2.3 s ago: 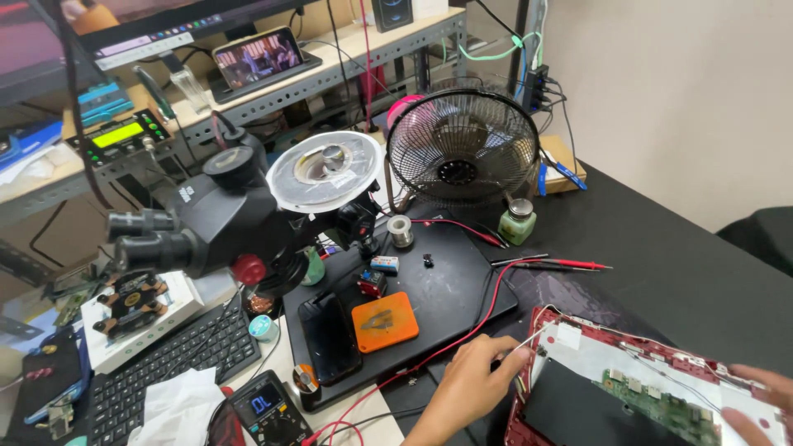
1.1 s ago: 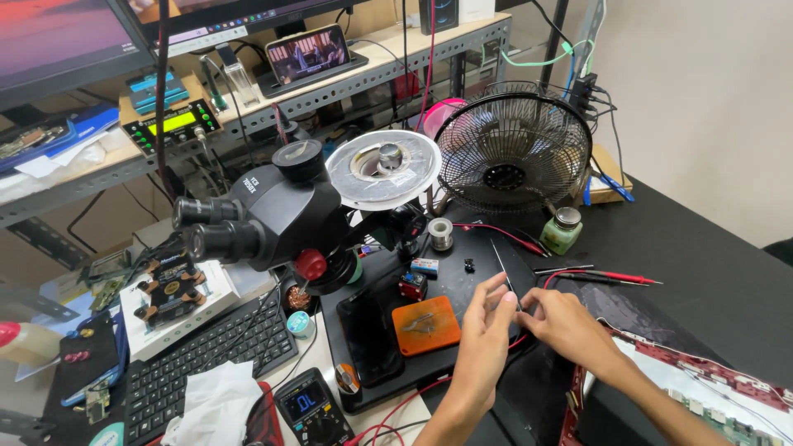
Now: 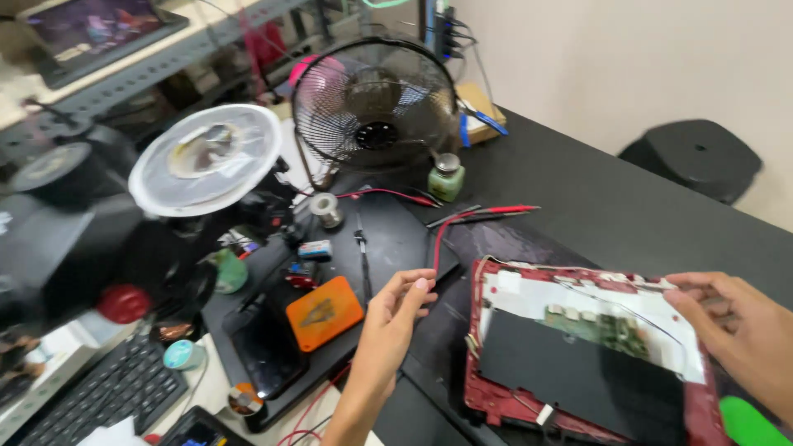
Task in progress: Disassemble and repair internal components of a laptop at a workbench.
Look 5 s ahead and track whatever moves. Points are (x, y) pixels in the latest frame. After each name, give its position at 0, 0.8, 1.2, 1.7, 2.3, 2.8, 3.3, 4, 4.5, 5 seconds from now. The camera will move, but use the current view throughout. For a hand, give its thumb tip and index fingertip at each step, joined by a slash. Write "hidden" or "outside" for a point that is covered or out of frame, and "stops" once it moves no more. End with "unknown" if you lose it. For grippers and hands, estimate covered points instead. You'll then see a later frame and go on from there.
red laptop lid with silver foil and wires: (590, 347) (579, 334) (602, 305) (609, 300) (603, 314) (601, 305) (589, 309) (589, 309) (604, 304) (605, 304)
black flat panel with green circuit board: (582, 369) (582, 369) (582, 369) (598, 311) (640, 295) (778, 294) (763, 316) (788, 315) (781, 289) (781, 289)
left hand: (424, 283)/(437, 275) (464, 310)/(462, 298) (490, 270)/(487, 260) (503, 286)/(493, 263) (518, 275)/(505, 248) (523, 254)/(531, 236) (755, 301)/(777, 286) (792, 304)/outside (521, 256)/(517, 234) (521, 263)/(507, 228)
right hand: (668, 304)/(669, 286) (711, 354)/(681, 345) (729, 329)/(715, 318) (602, 335)/(617, 253) (655, 290)/(652, 264) (790, 287)/outside outside/(773, 292) outside (709, 296)/(709, 285) (700, 299)/(712, 286)

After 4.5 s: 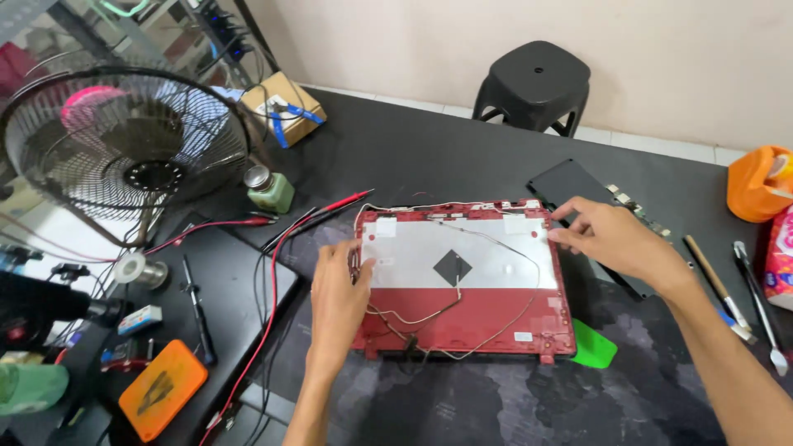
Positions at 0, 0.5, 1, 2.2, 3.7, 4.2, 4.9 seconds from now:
red laptop lid with silver foil and wires: (461, 281) (461, 281) (454, 294) (380, 351) (392, 311) (381, 329) (249, 379)
left hand: (371, 261)/(361, 239) (369, 271)/(347, 238) (346, 283)/(345, 263) (307, 360)/(319, 336) (256, 365)/(265, 300) (243, 374)/(251, 313) (172, 386)/(180, 350)
right hand: (554, 236)/(556, 224) (551, 240)/(560, 222) (540, 227)/(532, 198) (390, 243)/(374, 228) (481, 224)/(469, 205) (469, 226)/(463, 204) (475, 198)/(470, 189)

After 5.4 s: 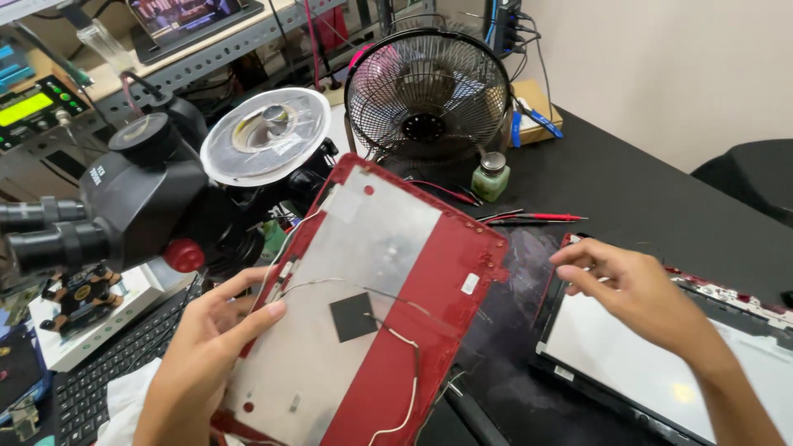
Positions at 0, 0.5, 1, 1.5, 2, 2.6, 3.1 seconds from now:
red laptop lid with silver foil and wires: (365, 316) (327, 368) (371, 377) (397, 355) (432, 338) (493, 288) (532, 307)
slim metal pry tool: (499, 216) (499, 216) (478, 222) (480, 219) (571, 198) (667, 189) (681, 228)
left hand: (281, 309)/(286, 278) (236, 399)/(231, 364) (285, 419)/(287, 385) (313, 395)/(316, 365) (357, 370)/(354, 343) (419, 301)/(413, 281) (461, 307)/(456, 285)
right hand: (561, 268)/(560, 263) (514, 252)/(510, 245) (498, 213)/(492, 210) (511, 215)/(512, 213) (586, 185)/(584, 187) (683, 194)/(683, 193) (674, 245)/(655, 234)

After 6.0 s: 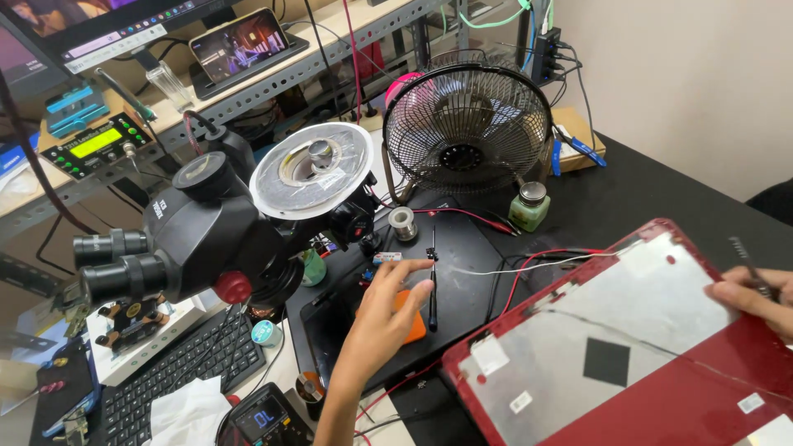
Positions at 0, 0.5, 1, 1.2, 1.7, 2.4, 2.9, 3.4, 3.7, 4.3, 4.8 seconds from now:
red laptop lid with silver foil and wires: (626, 362) (564, 382) (489, 319) (486, 321) (493, 324) (553, 370) (544, 352) (547, 346) (547, 344) (550, 339) (553, 347)
slim metal pry tool: (752, 269) (686, 279) (649, 286) (640, 292) (677, 275) (733, 255) (564, 310) (584, 326) (566, 338) stops
left hand: (432, 289)/(433, 267) (505, 349)/(498, 330) (430, 293)/(429, 275) (426, 294)/(427, 275) (423, 298)/(414, 274) (482, 377)/(484, 363) (478, 360)/(479, 357) (487, 361)/(483, 353) (489, 361)/(485, 351) (491, 364)/(486, 359) (496, 364)/(491, 352)
right hand: (713, 297)/(714, 306) (653, 292)/(647, 299) (623, 293)/(614, 255) (623, 309)/(613, 311) (655, 287)/(641, 301) (706, 265)/(729, 250) (568, 337)/(555, 311) (590, 326)/(584, 317) (573, 341)/(563, 329) (565, 347)/(563, 333) (565, 345)/(562, 335)

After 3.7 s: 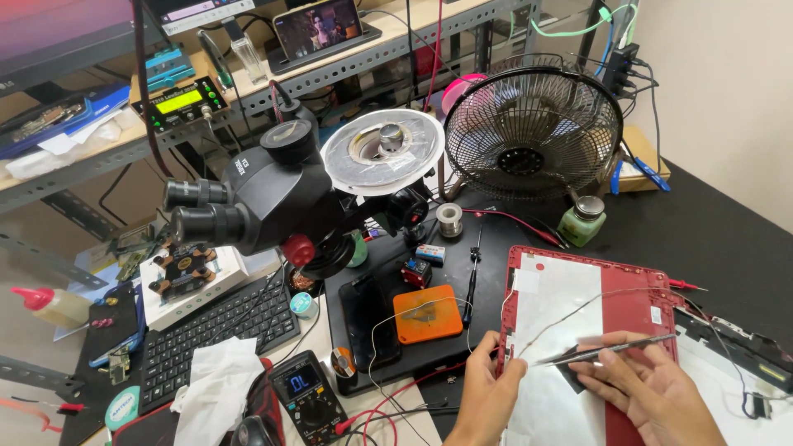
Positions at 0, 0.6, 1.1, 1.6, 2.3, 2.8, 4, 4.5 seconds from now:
red laptop lid with silver foil and wires: (589, 353) (596, 348) (600, 357) (612, 359) (612, 362) (617, 362) (625, 363) (627, 366)
slim metal pry tool: (605, 351) (604, 355) (609, 352) (620, 353) (618, 359) (617, 363) (616, 361) (635, 358)
left hand: (525, 362)/(521, 351) (530, 364)/(525, 358) (536, 364)/(532, 352) (511, 349)/(537, 343) (527, 375)/(536, 347) (535, 366)/(540, 343) (536, 363)/(541, 358) (536, 361)/(541, 361)
right hand: (612, 355)/(602, 342) (607, 360)/(605, 346) (610, 357)/(607, 347) (617, 357)/(619, 347) (612, 363)/(615, 355) (614, 367)/(619, 363) (609, 371)/(615, 359) (632, 367)/(639, 353)

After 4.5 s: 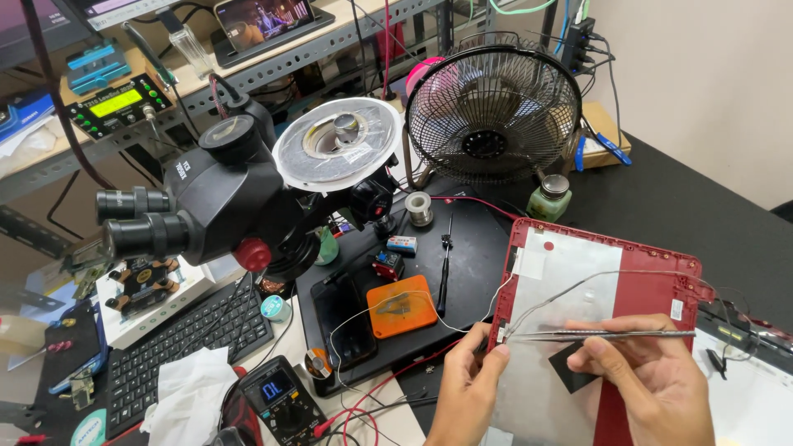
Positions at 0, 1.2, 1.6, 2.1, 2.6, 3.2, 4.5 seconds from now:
red laptop lid with silver foil and wires: (595, 344) (605, 339) (608, 336) (608, 335) (617, 343) (626, 354) (622, 370)
slim metal pry tool: (602, 334) (611, 385) (611, 388) (609, 391) (608, 391) (623, 399) (628, 400)
left hand: (506, 348)/(512, 347) (504, 348)/(507, 350) (502, 348)/(510, 343) (504, 349)/(508, 346) (503, 351)/(501, 358) (516, 347)/(515, 355) (512, 353)/(497, 369)
right hand: (599, 344)/(606, 329) (586, 377)/(583, 357) (582, 380)/(580, 363) (581, 381)/(578, 367) (580, 386)/(578, 368) (583, 382)/(586, 366) (588, 382)/(591, 368)

